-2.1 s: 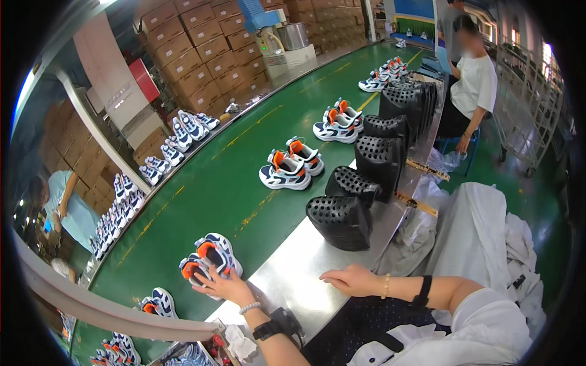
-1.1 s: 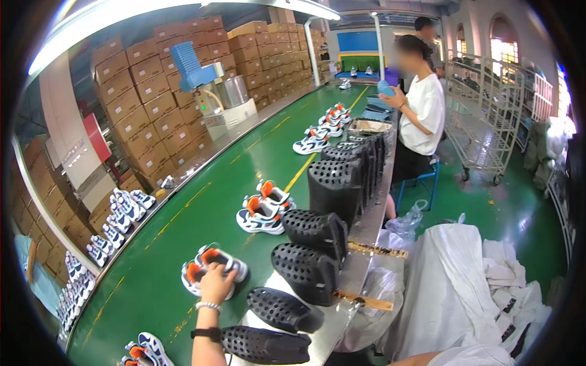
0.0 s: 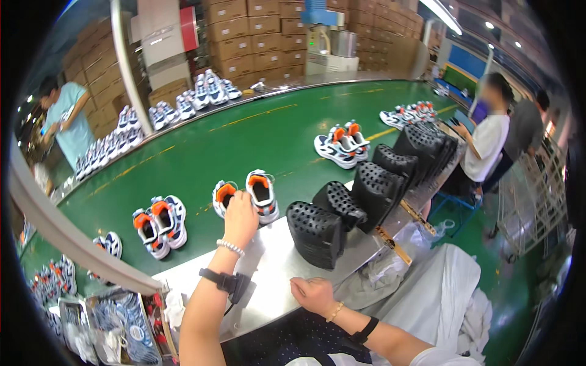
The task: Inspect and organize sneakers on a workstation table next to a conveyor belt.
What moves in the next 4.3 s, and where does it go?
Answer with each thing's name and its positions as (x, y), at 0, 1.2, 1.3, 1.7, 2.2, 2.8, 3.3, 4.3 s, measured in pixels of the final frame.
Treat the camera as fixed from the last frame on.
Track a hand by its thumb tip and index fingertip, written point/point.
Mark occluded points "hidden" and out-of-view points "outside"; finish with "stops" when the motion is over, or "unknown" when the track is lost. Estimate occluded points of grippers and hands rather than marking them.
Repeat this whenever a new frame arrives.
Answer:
white, navy and orange sneaker: (224, 199) (215, 210) (214, 208) (208, 207) (205, 212) (217, 213) (215, 218) (191, 224)
white, navy and orange sneaker: (262, 195) (238, 201) (238, 201) (238, 201) (238, 201) (238, 201) (238, 201) (234, 211)
black perforated shoe insert: (311, 220) (282, 195) (254, 203) hidden hidden hidden hidden hidden
black perforated shoe insert: hidden hidden hidden hidden hidden (348, 205) (347, 201) (359, 189)
left hand: (249, 206)/(247, 198) (230, 232)/(212, 215) (232, 231)/(212, 215) (231, 232)/(213, 218) (227, 235)/(219, 224) (211, 223)/(211, 221) (215, 218)/(206, 208) (227, 202)/(226, 199)
right hand: (291, 286)/(293, 285) (274, 216)/(300, 203) (244, 211)/(267, 203) (217, 209)/(226, 205) (213, 218)/(221, 216) (283, 229)/(281, 209) (353, 226)/(362, 203) (364, 214)/(376, 190)

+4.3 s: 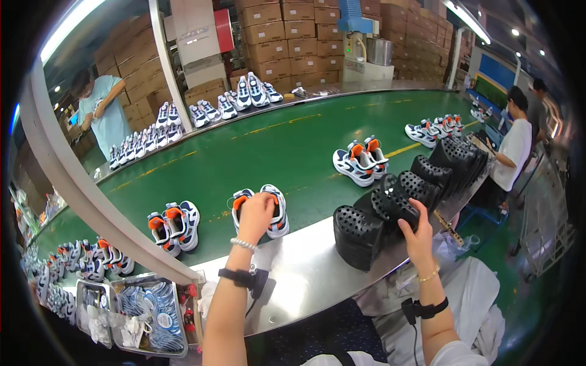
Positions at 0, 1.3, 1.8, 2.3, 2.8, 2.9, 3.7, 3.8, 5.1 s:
white, navy and orange sneaker: (276, 210) (259, 205) (254, 206) (250, 205) (257, 204) (256, 206) (228, 225) stops
black perforated shoe insert: (396, 199) (265, 198) hidden hidden hidden hidden hidden hidden hidden
left hand: (269, 202)/(268, 199) (279, 229)/(269, 217) (275, 235)/(263, 219) (267, 229)/(260, 221) (260, 226)/(257, 218) (261, 228)/(257, 219) (261, 286)/(269, 264) (269, 301)/(271, 275) (200, 315)/(235, 268)
right hand: (398, 223)/(411, 200) (263, 206)/(273, 201) (263, 210)/(269, 206) (263, 213)/(265, 206) (257, 209)/(266, 208) (255, 208)/(264, 209) (283, 294)/(256, 275) (289, 301)/(260, 288) unknown

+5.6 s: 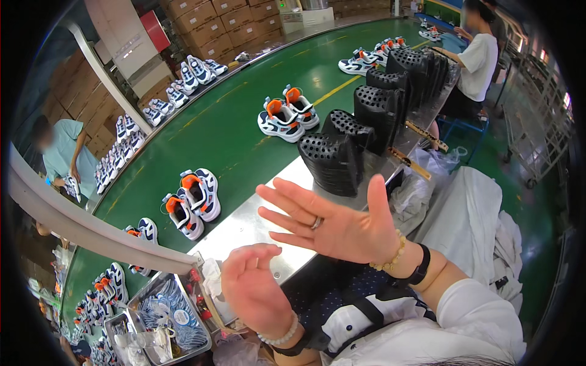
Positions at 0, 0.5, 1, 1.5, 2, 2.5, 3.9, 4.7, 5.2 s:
white, navy and orange sneaker: (280, 124) (280, 124) (280, 124) (280, 124) (280, 124) (266, 121) (236, 156) (228, 165) (193, 183)
white, navy and orange sneaker: (300, 109) (300, 109) (300, 109) (300, 109) (300, 109) (297, 114) (269, 144) (247, 159) (247, 159)
left hand: (218, 293)/(230, 242) (294, 261)/(283, 251) unknown
right hand: (384, 168)/(272, 184) (359, 263)/(260, 215) (303, 232)/(284, 221) (309, 246)/(296, 246) (307, 224)/(305, 224) (306, 223)/(301, 222) (209, 350)/(218, 333) (209, 362)/(209, 348) (191, 330)/(187, 313)

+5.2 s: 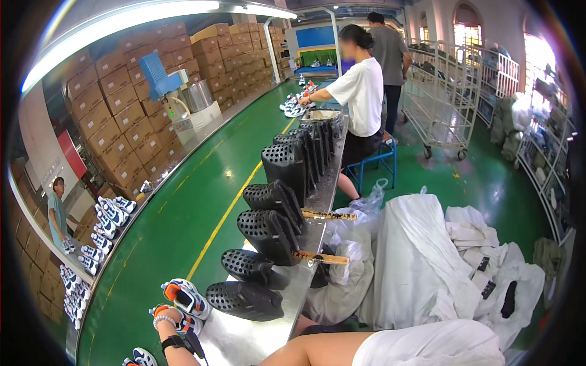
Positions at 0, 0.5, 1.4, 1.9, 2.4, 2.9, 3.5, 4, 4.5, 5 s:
white, navy and orange sneaker: (168, 316) (185, 309) (182, 307) (177, 319) (173, 321) (171, 325) (164, 326) (183, 323) (176, 324) (159, 342)
black perforated shoe insert: (238, 296) (238, 296) (232, 294) (218, 280) (184, 313) hidden hidden hidden hidden hidden
black perforated shoe insert: hidden hidden hidden hidden hidden hidden (259, 254) (265, 253) (268, 250) (289, 248)
left hand: (198, 297)/(196, 298) (189, 307)/(184, 306) (196, 298)/(195, 298) (201, 322)/(182, 319) (203, 321)/(184, 323) (203, 324)/(192, 323) (193, 333)/(184, 327) (184, 321)/(171, 315) (179, 318)/(164, 312) (188, 301)/(176, 295)
right hand: outside outside (241, 276)/(253, 259) (234, 288)/(251, 264) (183, 311)/(193, 304) (188, 320)/(199, 314) (178, 332)/(173, 326) (274, 260)/(272, 242) (278, 267)/(277, 243) (285, 269)/(284, 246)

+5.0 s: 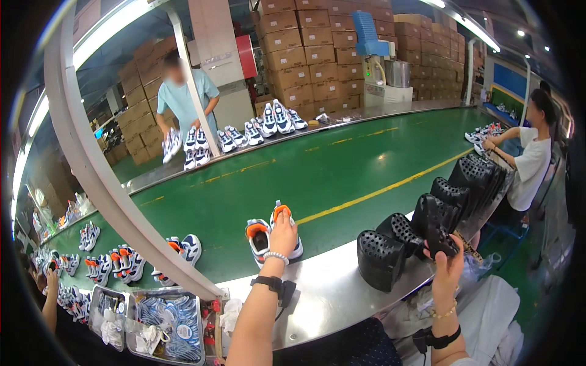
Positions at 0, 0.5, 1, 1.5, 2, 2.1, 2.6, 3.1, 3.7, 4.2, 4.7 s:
white, navy and orange sneaker: (287, 229) (286, 228) (278, 233) (272, 230) (271, 231) (268, 233) (274, 234) (269, 239) stops
black perforated shoe insert: (440, 238) (301, 226) (290, 230) hidden hidden hidden hidden hidden hidden hidden hidden
left hand: (292, 224)/(284, 212) (303, 247)/(294, 238) (301, 249)/(291, 242) (297, 250)/(287, 242) (294, 252)/(281, 241) (292, 253)/(281, 243) (284, 255)/(278, 247) (267, 237)/(253, 232) (262, 248)/(245, 231) (264, 251)/(255, 235) (256, 255)/(248, 241)
right hand: (435, 251)/(445, 234) (307, 231)/(319, 225) (282, 234)/(292, 226) (282, 233)/(286, 232) (278, 236)/(282, 233) (278, 237)/(282, 234) (271, 245)/(276, 236) (265, 265)/(266, 255) (266, 268)/(266, 265) (264, 269)/(272, 273) (264, 271)/(271, 275)

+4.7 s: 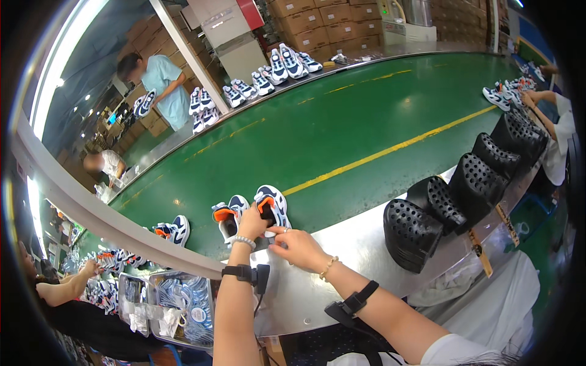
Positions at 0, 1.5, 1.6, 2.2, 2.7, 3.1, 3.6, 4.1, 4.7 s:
white, navy and orange sneaker: (272, 210) (214, 267) stops
left hand: (268, 223)/(258, 207) (284, 223)/(279, 216) (284, 225)/(280, 217) (289, 224)/(289, 220) (293, 223)/(293, 218) (295, 223)/(295, 220) stops

